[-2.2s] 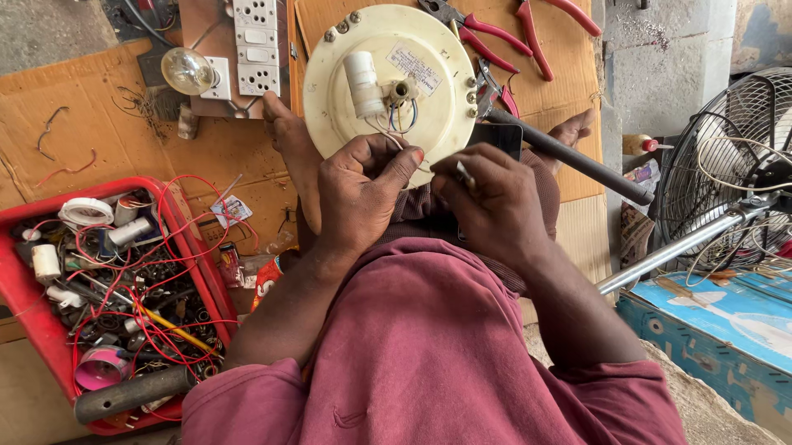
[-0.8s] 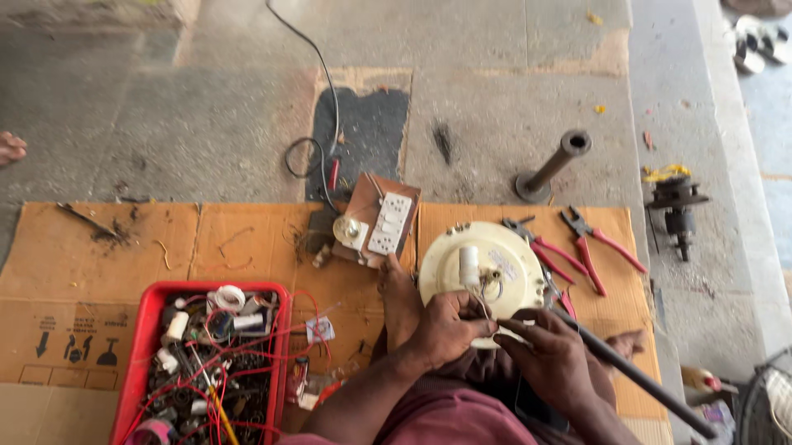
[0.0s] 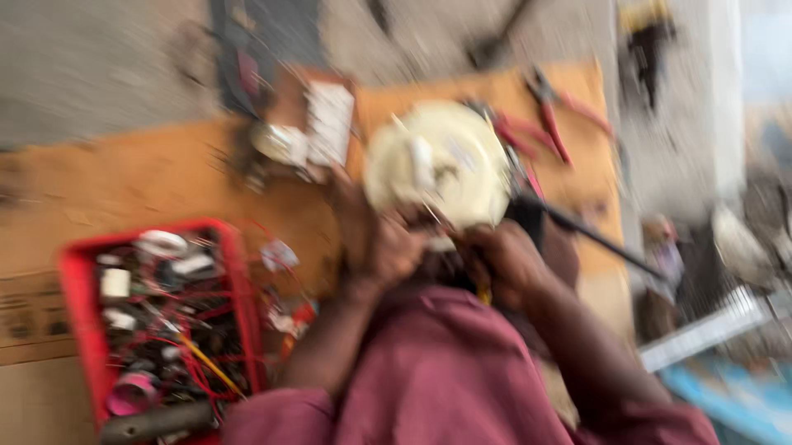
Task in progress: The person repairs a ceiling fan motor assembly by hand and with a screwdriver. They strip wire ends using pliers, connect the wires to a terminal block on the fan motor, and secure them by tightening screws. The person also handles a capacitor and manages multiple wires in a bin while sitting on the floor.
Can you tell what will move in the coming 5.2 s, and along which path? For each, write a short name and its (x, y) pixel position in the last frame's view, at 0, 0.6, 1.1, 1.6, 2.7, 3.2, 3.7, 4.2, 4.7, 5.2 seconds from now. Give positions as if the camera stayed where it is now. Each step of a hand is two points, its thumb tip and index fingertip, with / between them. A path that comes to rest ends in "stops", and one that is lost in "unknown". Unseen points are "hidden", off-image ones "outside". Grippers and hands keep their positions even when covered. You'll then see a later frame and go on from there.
yellow-handled screwdriver: (483, 287) (486, 253) (494, 271) (466, 275) (456, 225) (460, 221) (464, 218) (464, 211) (479, 210) (473, 211)
thin fan motor lead wires: (436, 216) (434, 204) (430, 203) (430, 204) (428, 203) (426, 202) (432, 198) stops
right hand: (465, 233)/(461, 245) (456, 230)/(459, 218) (472, 232)/(469, 223) (446, 227)/(447, 221) (441, 222)/(450, 217) (445, 218)/(453, 219) (445, 214)/(453, 209) (451, 203)/(460, 214) (453, 211)/(453, 202) (450, 199)/(459, 201)

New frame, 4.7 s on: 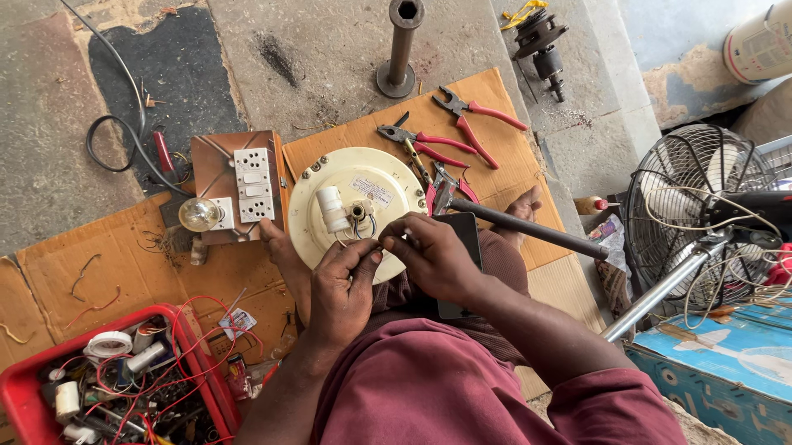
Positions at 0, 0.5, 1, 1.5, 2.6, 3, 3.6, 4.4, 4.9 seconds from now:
yellow-handled screwdriver: (410, 241) (403, 245) (520, 192) (504, 175) stops
small red-handled wire stripper: (448, 187) (448, 187) (448, 187) (456, 163) (479, 241) (458, 259) (535, 200) (418, 265) (412, 264)
thin fan motor lead wires: (360, 237) (365, 239) (353, 239) (358, 255) hidden hidden (378, 235) (366, 224) (366, 225)
left hand: (379, 255)/(380, 243) (382, 253)/(384, 244) (378, 258)/(377, 245) (376, 278)/(376, 262) (392, 282)/(385, 254) (395, 278)/(394, 266) (348, 251)/(341, 231) (388, 239)/(387, 231) (390, 244)/(389, 233)
right hand: (387, 246)/(387, 236) (381, 236)/(391, 234) (505, 154)/(520, 147) (435, 183)/(460, 170) (517, 260)/(522, 248) (444, 314)/(397, 240) (502, 218)/(506, 214) (388, 316)/(425, 244) (383, 323)/(424, 245)

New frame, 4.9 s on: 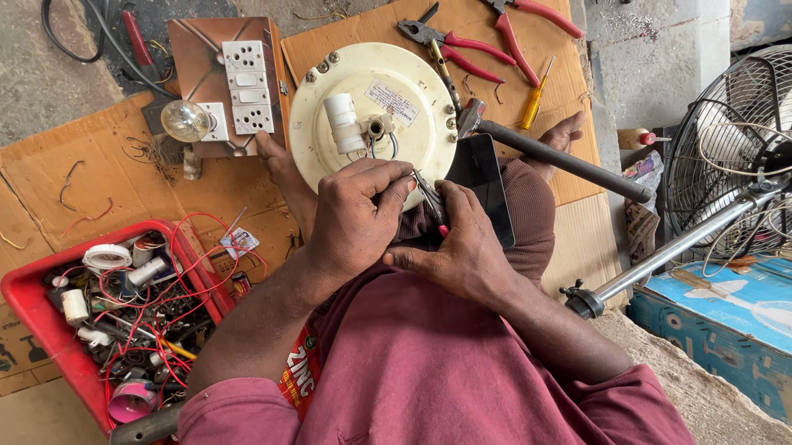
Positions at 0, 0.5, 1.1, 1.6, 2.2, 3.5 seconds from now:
small red-handled wire stripper: (433, 205) (437, 197) (438, 189) (431, 185) (586, 119) (479, 93)
thin fan motor lead wires: (384, 155) (383, 151) (383, 142) (385, 137) (390, 138) (357, 188)
left hand: (409, 179)/(410, 167) (411, 178)/(410, 163) (410, 165)/(412, 155) (409, 162)/(410, 150) (403, 170)/(406, 151) (360, 216)/(355, 202)
right hand: (393, 263)/(444, 182) (407, 224)/(444, 197) (431, 212)/(430, 196) (432, 214)/(439, 207) (548, 141)/(557, 114) (479, 88)/(524, 77)

